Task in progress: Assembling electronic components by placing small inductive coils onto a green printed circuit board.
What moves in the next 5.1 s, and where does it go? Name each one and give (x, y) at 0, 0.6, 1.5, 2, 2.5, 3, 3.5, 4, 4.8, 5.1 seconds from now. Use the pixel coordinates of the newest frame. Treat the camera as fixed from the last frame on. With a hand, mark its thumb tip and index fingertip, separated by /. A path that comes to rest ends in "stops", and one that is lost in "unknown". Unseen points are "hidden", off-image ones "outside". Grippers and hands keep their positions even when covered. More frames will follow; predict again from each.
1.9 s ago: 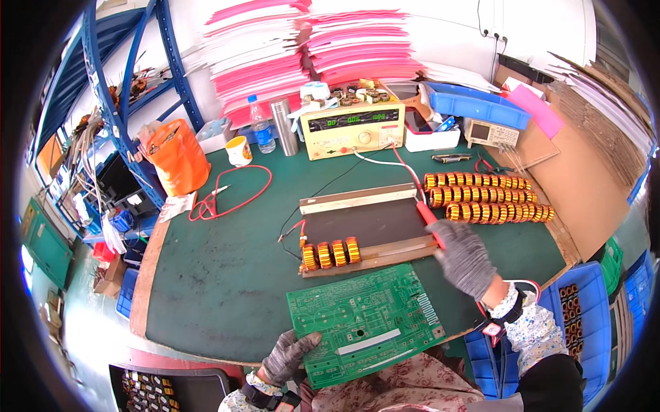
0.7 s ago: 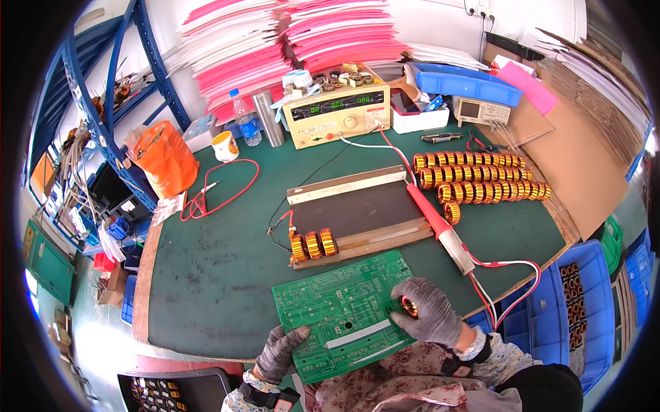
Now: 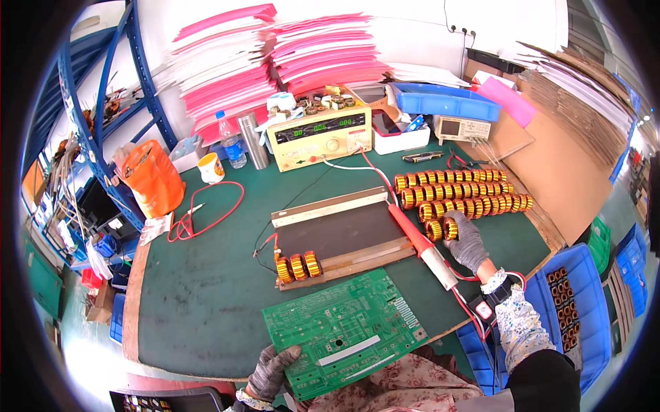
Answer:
copper toroidal coil: (312, 264) (312, 264) (395, 303) (401, 313) (400, 314) (458, 226) stops
copper toroidal coil: (298, 267) (298, 267) (298, 267) (298, 267) (298, 267) (298, 267) (298, 267) (342, 271) (398, 315) (400, 317)
right hand: (446, 240)/(450, 214) (432, 241)/(442, 209) (396, 303)/(391, 292) (391, 316)/(393, 307) (402, 330)/(394, 302) (452, 239)/(457, 213) (347, 281)/(336, 248) (342, 277)/(339, 263) (394, 317)/(395, 308) (394, 323)/(396, 309)

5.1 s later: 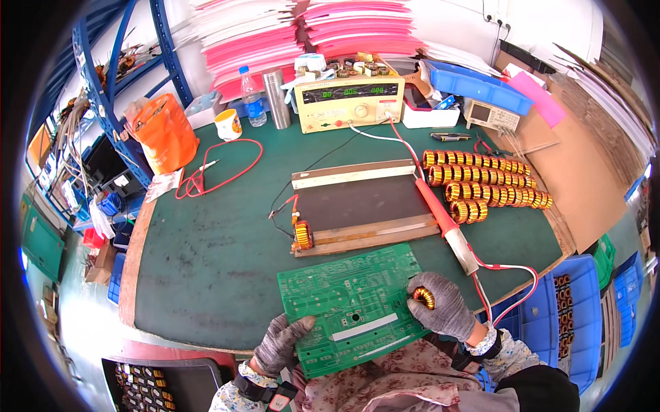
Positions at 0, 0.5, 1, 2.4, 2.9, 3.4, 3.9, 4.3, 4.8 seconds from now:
copper toroidal coil: (423, 298) (422, 297) (489, 214) stops
copper toroidal coil: (303, 235) (303, 235) (303, 235) (432, 274) (419, 293) (471, 245) (494, 212) (500, 211) (500, 211)
left hand: (312, 321)/(319, 313) (311, 320)/(318, 313) (308, 321)/(313, 311) (312, 319)/(321, 312) (312, 322)/(320, 314) (303, 323)/(307, 310) (273, 312)/(276, 299) (289, 315)/(289, 300) (319, 359)/(327, 338)
right hand: (412, 303)/(416, 289) (412, 320)/(413, 286) (483, 227)/(491, 202) (419, 277)/(419, 272) (412, 295)/(413, 282) (457, 264)/(467, 238) (489, 223)/(495, 199) (493, 224)/(499, 202) (472, 238)/(481, 209)

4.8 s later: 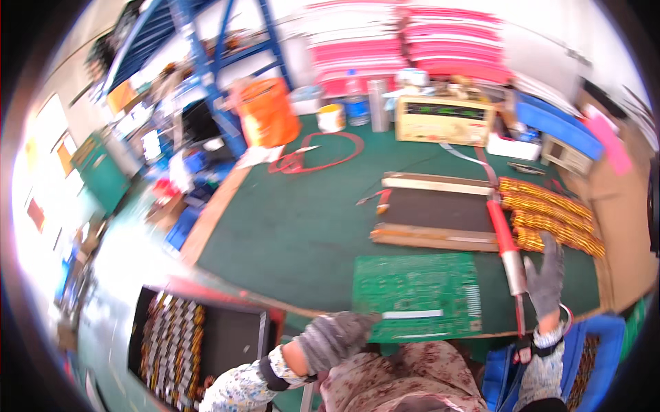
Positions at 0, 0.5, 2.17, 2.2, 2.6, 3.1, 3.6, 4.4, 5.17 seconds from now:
copper toroidal coil: hidden hidden (374, 328) (383, 319) (425, 237) (392, 229) stops
copper toroidal coil: hidden hidden hidden hidden hidden (248, 389) (248, 368) (335, 308) (421, 230)
left hand: (368, 334)/(382, 316) (243, 405)/(240, 385) (275, 396)/(253, 362) (258, 401)/(237, 369) outside/(212, 388) (247, 395)/(243, 380) (253, 380)/(248, 365) (341, 316)/(337, 297) (343, 289)/(350, 280)
right hand: (528, 266)/(543, 239) (436, 302)/(433, 287) (375, 338)/(360, 330) (386, 322)/(374, 313) (414, 248)/(419, 223) (392, 242)/(393, 213) (381, 241)/(388, 212) (345, 308)/(321, 299) (408, 247)/(416, 220)

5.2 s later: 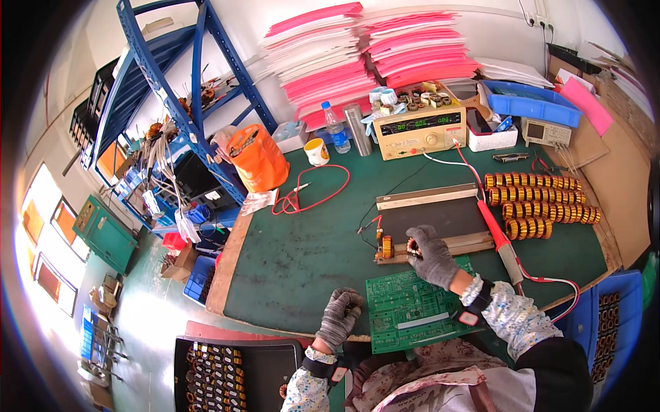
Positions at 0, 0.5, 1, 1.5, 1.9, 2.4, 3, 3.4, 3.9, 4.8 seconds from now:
copper toroidal coil: (414, 247) (404, 245) (397, 247) stops
copper toroidal coil: hidden hidden (377, 300) (406, 248) stops
copper toroidal coil: (285, 390) (285, 390) (285, 390) (285, 390) (285, 390) (290, 382) (396, 303) (440, 241) (422, 243) (420, 244)
copper toroidal coil: hidden hidden hidden hidden hidden hidden hidden hidden (258, 369) (388, 302)
left hand: (357, 311)/(361, 303) (359, 309)/(363, 298) (374, 317)/(380, 306) (271, 386)/(269, 378) (289, 406)/(283, 388) (307, 390)/(297, 371) (250, 372)/(223, 350) (262, 381)/(232, 361) (268, 376)/(252, 364) (398, 315)/(393, 292)
right hand: (406, 263)/(408, 238) (400, 260)/(400, 234) (385, 310)/(371, 293) (411, 258)/(404, 232) (414, 259)/(409, 227) (376, 365)/(353, 343) (405, 313)/(392, 289) (438, 251)/(435, 232) (422, 257)/(418, 230) (397, 307)/(380, 284)

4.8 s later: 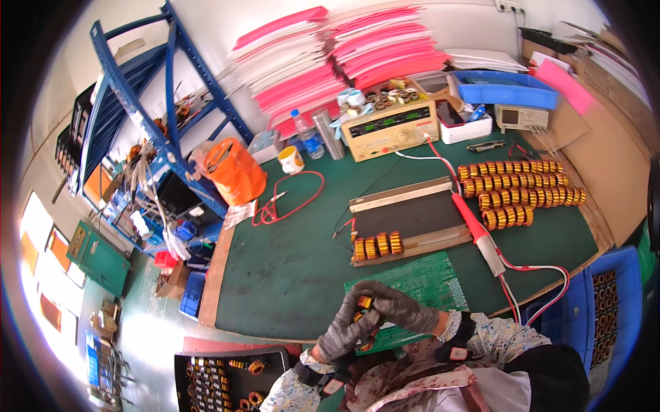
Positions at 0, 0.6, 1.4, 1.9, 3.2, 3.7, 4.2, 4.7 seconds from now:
copper toroidal coil: (365, 303) (424, 245) (407, 240) stops
copper toroidal coil: (360, 318) (372, 295) (386, 297) (418, 290) (425, 241) (418, 238) stops
copper toroidal coil: (365, 343) (371, 311) (384, 313) hidden (363, 309) (361, 303) (443, 238) (429, 235)
left hand: (375, 315)/(370, 293) (358, 282)/(366, 273) (377, 282)/(376, 268) (409, 288)/(391, 260) (371, 318)/(365, 296) (370, 314)/(362, 292) (376, 313)/(365, 287) (236, 361)/(225, 344)
right hand: (373, 308)/(357, 286) (414, 252)/(413, 240) (399, 275)/(400, 250) (410, 272)/(404, 273) (425, 252)/(422, 227) (419, 260)/(417, 225) (439, 249)/(436, 227) (438, 247)/(433, 212)

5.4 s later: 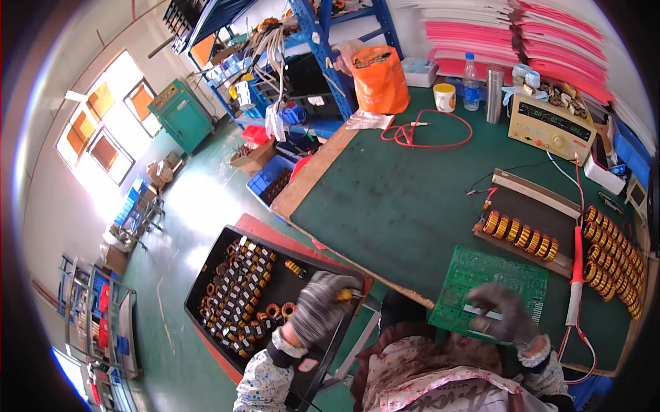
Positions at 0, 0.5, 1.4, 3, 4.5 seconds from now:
red test probe: (576, 274) (576, 274) (576, 274) (574, 283) (563, 318)
copper toroidal coil: (345, 295) (540, 279) (559, 253) stops
copper toroidal coil: (295, 269) (300, 269) (314, 269) (563, 259) (563, 259)
left hand: (354, 303)/(358, 287) (310, 281)/(305, 263) (409, 257)/(404, 222) (444, 284)/(452, 254) (444, 272)/(450, 247)
right hand: (474, 327)/(474, 298) (531, 298)/(530, 271) (524, 282)/(540, 251) (550, 318)/(572, 299) (542, 362)/(560, 342)

